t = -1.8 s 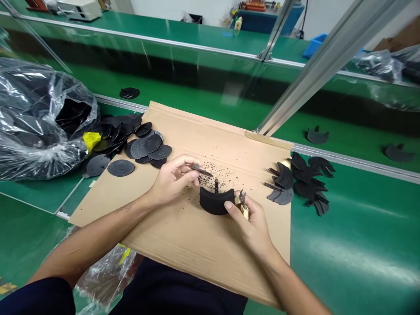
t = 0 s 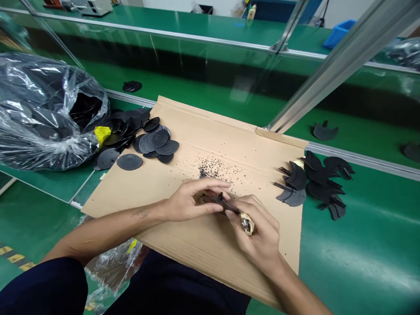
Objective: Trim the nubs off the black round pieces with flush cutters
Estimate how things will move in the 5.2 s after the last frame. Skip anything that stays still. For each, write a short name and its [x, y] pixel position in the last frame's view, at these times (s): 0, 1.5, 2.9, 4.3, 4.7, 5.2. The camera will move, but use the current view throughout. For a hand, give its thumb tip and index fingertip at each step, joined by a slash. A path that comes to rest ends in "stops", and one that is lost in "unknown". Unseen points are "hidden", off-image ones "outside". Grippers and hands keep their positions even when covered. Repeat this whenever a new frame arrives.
flush cutters with cream handles: [246, 224] [239, 231] [237, 211] [234, 200] [240, 197] [227, 199]
black round disc: [213, 199] [210, 206] [210, 197] [212, 213] [212, 187] [212, 185]
black crescent piece with stem: [226, 206] [221, 211] [197, 213] [211, 228] [214, 202] [208, 196]
left hand: [223, 210]/[233, 186] [222, 214]/[229, 205] [213, 196]/[220, 187] [216, 213]/[230, 195] [216, 183]/[218, 171] [217, 181]/[217, 175]
right hand: [229, 210]/[226, 208] [225, 214]/[220, 212] [237, 205]/[229, 202] [240, 200]/[237, 199] [235, 195]/[239, 187] [234, 200]/[228, 190]

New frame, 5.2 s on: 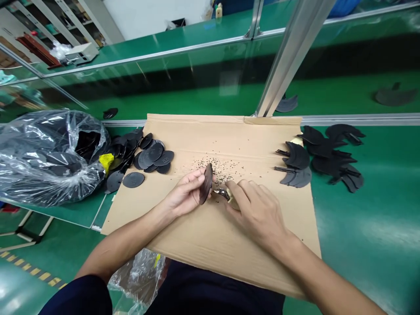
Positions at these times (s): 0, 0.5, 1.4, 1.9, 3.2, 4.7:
flush cutters with cream handles: [225, 194] [225, 195] [231, 185] [237, 187] [234, 204] [245, 193]
black round disc: [206, 183] [209, 185] [201, 189] [207, 192] [199, 106] [147, 106]
black crescent piece with stem: [204, 194] [207, 197] [201, 208] [213, 210] [198, 113] [152, 108]
black crescent piece with stem: [287, 104] [287, 104] [287, 104] [287, 104] [287, 104] [218, 200]
left hand: [209, 178]/[210, 172] [211, 179]/[212, 173] [207, 185]/[213, 176] [215, 189]/[219, 181] [196, 105]/[200, 107] [208, 198]/[210, 191]
right hand: [232, 193]/[225, 185] [231, 192]/[225, 184] [236, 189]/[234, 182] [235, 188]/[237, 180] [238, 199]/[230, 190] [228, 190]/[228, 187]

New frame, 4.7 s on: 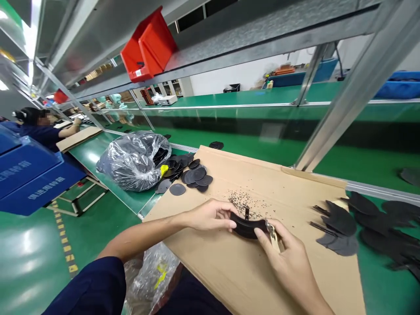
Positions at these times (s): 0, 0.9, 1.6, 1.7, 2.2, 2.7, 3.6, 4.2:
flush cutters with cream handles: [272, 235] [277, 234] [268, 237] [270, 238] [268, 246] [267, 250] [265, 250] [264, 254]
black round disc: hidden [220, 188] [244, 223] [245, 224] [240, 223] [239, 228] [233, 228] [235, 231]
black crescent piece with stem: [248, 227] [249, 227] [246, 245] [247, 245] [254, 238] [253, 244] [250, 245] [248, 247]
left hand: [239, 225]/[239, 222] [228, 198]/[229, 179] [246, 223]/[248, 199] [247, 222]/[249, 207] [249, 232]/[257, 222] [246, 230]/[256, 226] [247, 237]/[244, 234] [250, 245]/[246, 235]
right hand: [256, 226]/[256, 225] [261, 225]/[269, 235] [253, 227]/[257, 237] [252, 228]/[255, 235] [257, 236]/[251, 229] [257, 239]/[250, 234] stops

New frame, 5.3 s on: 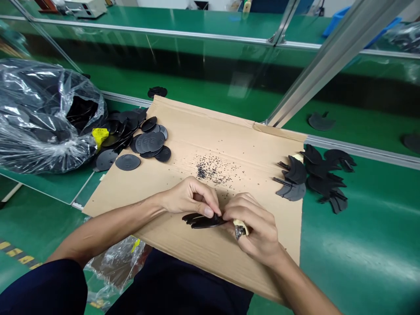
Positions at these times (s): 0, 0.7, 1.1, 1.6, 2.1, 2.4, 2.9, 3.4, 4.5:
flush cutters with cream handles: [240, 229] [237, 205] [229, 209] [227, 214] [234, 193] [240, 192] [269, 199] [231, 190] [225, 184]
black round disc: [205, 220] [218, 202] [224, 210] [222, 215] [227, 208] [217, 180] [222, 183] [240, 225] [210, 168]
black crescent piece with stem: [196, 219] [218, 218] [224, 226] [219, 232] [226, 221] [218, 194] [218, 195] [246, 243] [205, 177]
left hand: [214, 216]/[218, 211] [214, 199]/[218, 192] [212, 206]/[217, 199] [212, 212]/[216, 206] [219, 206]/[231, 187] [210, 171]/[215, 157] [211, 174]/[214, 166] [223, 214]/[234, 203] [207, 161]/[209, 162]
right hand: [223, 216]/[225, 222] [231, 199]/[225, 195] [227, 203]/[223, 201] [232, 202]/[224, 209] [246, 191]/[239, 190] [246, 191]/[241, 173] [251, 191]/[252, 175] [232, 201]/[233, 182] [232, 193]/[235, 177]

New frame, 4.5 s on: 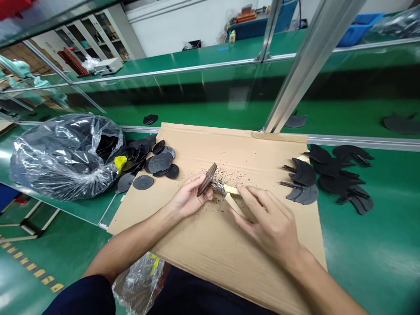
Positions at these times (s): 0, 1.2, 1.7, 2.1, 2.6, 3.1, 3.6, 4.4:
flush cutters with cream handles: [227, 193] [239, 186] [242, 191] [282, 177] [268, 184] [261, 187] [255, 199] outside
black round disc: [207, 179] [210, 183] [217, 111] [220, 119] [210, 118] stops
black crescent piece with stem: [204, 187] [214, 200] [222, 113] [220, 124] [210, 122] stops
left hand: [209, 174]/[211, 174] [211, 179]/[212, 174] [215, 116]/[216, 114] [212, 123]/[217, 121] [247, 187]/[251, 182] [261, 190]/[251, 206] [254, 201]/[241, 208] outside
right hand: [236, 201]/[235, 185] [247, 194]/[245, 176] [246, 199]/[246, 180] [288, 184]/[260, 171] [269, 191]/[256, 198] [272, 190]/[267, 208] [251, 211]/[258, 221] outside

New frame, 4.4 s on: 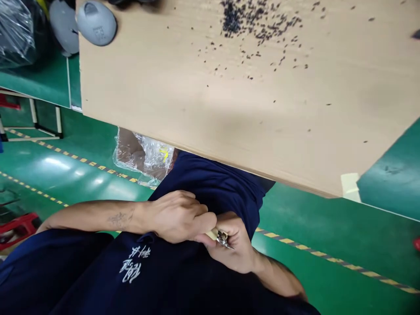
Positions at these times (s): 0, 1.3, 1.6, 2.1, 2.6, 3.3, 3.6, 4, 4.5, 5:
flush cutters with cream handles: [219, 237] [223, 249] [226, 251] [225, 235] [316, 169] [222, 227] [223, 220] outside outside [410, 82]
left hand: [216, 242]/[198, 226] [212, 249]/[194, 232] [212, 253]/[194, 246] [217, 239]/[201, 237] [251, 127]/[267, 185] [215, 229]/[191, 233] [210, 221]/[201, 229] unknown
right hand: [201, 238]/[228, 241] [212, 252]/[236, 253] [216, 253]/[240, 256] [214, 242]/[237, 251] [312, 152]/[290, 180] [220, 229]/[227, 248] [220, 232]/[222, 240] [400, 127]/[371, 126] outside/[385, 110] outside

